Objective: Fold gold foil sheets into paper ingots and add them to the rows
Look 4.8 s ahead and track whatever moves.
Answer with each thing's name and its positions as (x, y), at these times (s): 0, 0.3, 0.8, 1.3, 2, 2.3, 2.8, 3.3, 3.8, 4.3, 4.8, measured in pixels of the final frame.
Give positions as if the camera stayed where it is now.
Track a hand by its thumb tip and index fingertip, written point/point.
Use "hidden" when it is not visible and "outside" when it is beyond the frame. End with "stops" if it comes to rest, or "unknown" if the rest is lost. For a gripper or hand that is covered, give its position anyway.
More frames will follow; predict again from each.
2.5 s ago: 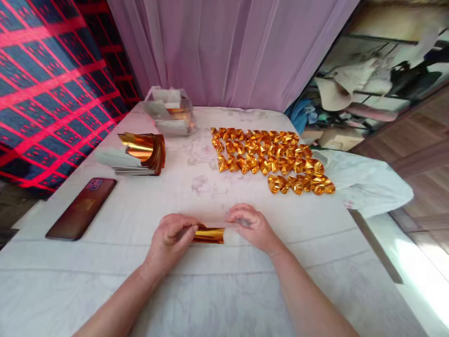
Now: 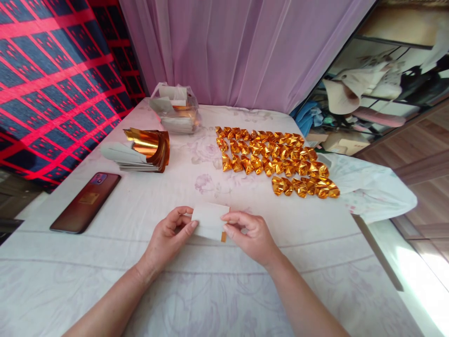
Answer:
gold foil sheet with white back: (210, 222) (212, 223) (218, 220) (218, 219) (218, 222) (219, 223) (217, 221) (217, 217) stops
left hand: (197, 222)/(193, 215) (198, 225)/(194, 204) (201, 232)/(206, 222) (211, 244)/(214, 218) (213, 242)/(213, 220) (216, 247)/(214, 223) (212, 239)/(212, 225) (209, 233)/(211, 233) (206, 230)/(209, 222) (222, 254)/(225, 232) (225, 263)/(225, 232)
right hand: (225, 227)/(220, 223) (227, 220)/(223, 213) (233, 214)/(226, 208) (234, 214)/(228, 203) (239, 234)/(224, 226) (238, 238)/(226, 226) (232, 238)/(226, 232) (232, 233)/(226, 231) (232, 224)/(229, 227) (231, 222)/(229, 226) (232, 221)/(229, 218)

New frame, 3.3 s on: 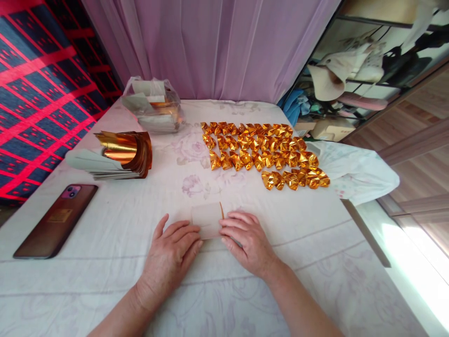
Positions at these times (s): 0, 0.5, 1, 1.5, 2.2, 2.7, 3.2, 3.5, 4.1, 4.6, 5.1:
left hand: (199, 240)/(202, 239) (195, 237)/(199, 228) (214, 260)/(217, 236) (219, 270)/(216, 236) (220, 268)/(214, 233) (219, 267)/(214, 232) stops
right hand: (223, 237)/(218, 235) (223, 227)/(220, 230) (222, 225)/(220, 229) (224, 223)/(220, 221) (227, 223)/(222, 222) (225, 224)/(220, 223) (225, 224)/(219, 222) (225, 224)/(219, 223) (226, 226)/(217, 219) stops

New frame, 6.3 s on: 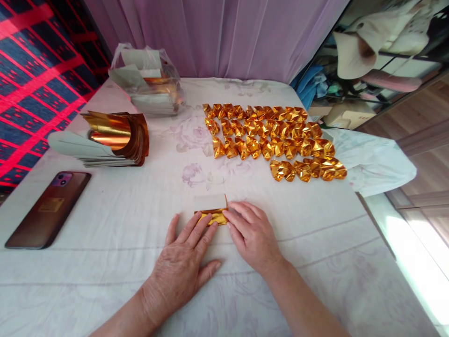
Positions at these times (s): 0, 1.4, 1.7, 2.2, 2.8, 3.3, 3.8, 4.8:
left hand: (220, 257)/(217, 225) (222, 259)/(217, 225) (222, 259)/(217, 224) (222, 259)/(217, 225) (221, 259)/(216, 225) (222, 259)/(217, 225) (218, 259)/(214, 224) (206, 260)/(206, 225)
right hand: (231, 222)/(221, 212) (228, 220)/(221, 212) (224, 217)/(222, 213) (225, 218)/(223, 212) (229, 219)/(224, 216) (236, 217)/(224, 215) (224, 220)/(217, 216) (220, 223)/(212, 219)

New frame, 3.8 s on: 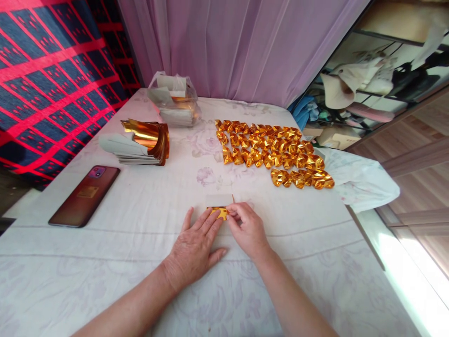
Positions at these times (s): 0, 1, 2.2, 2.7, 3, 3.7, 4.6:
left hand: (227, 247)/(224, 218) (217, 248)/(216, 218) (204, 242)/(210, 222) (207, 235)/(213, 223) (212, 240)/(213, 216) stops
right hand: (232, 215)/(226, 211) (229, 218)/(222, 213) (230, 216)/(221, 214) (229, 217)/(220, 214) (220, 216)/(220, 215) (231, 215)/(223, 218) (240, 215)/(230, 212)

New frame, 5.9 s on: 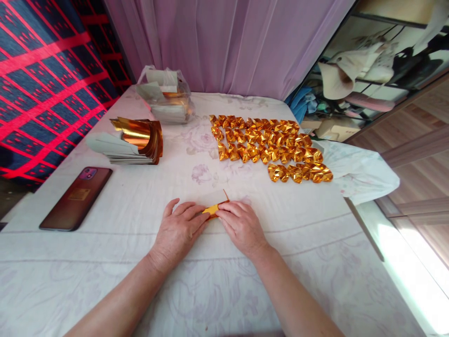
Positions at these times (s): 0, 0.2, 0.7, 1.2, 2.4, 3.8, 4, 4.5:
left hand: (206, 219)/(210, 216) (207, 218)/(210, 216) (207, 220)/(209, 219) (207, 220)/(207, 221) (204, 220)/(202, 220) stops
right hand: (220, 215)/(212, 214) (218, 218)/(212, 215) (217, 219)/(213, 221) (215, 219)/(214, 224) (215, 214)/(217, 220) stops

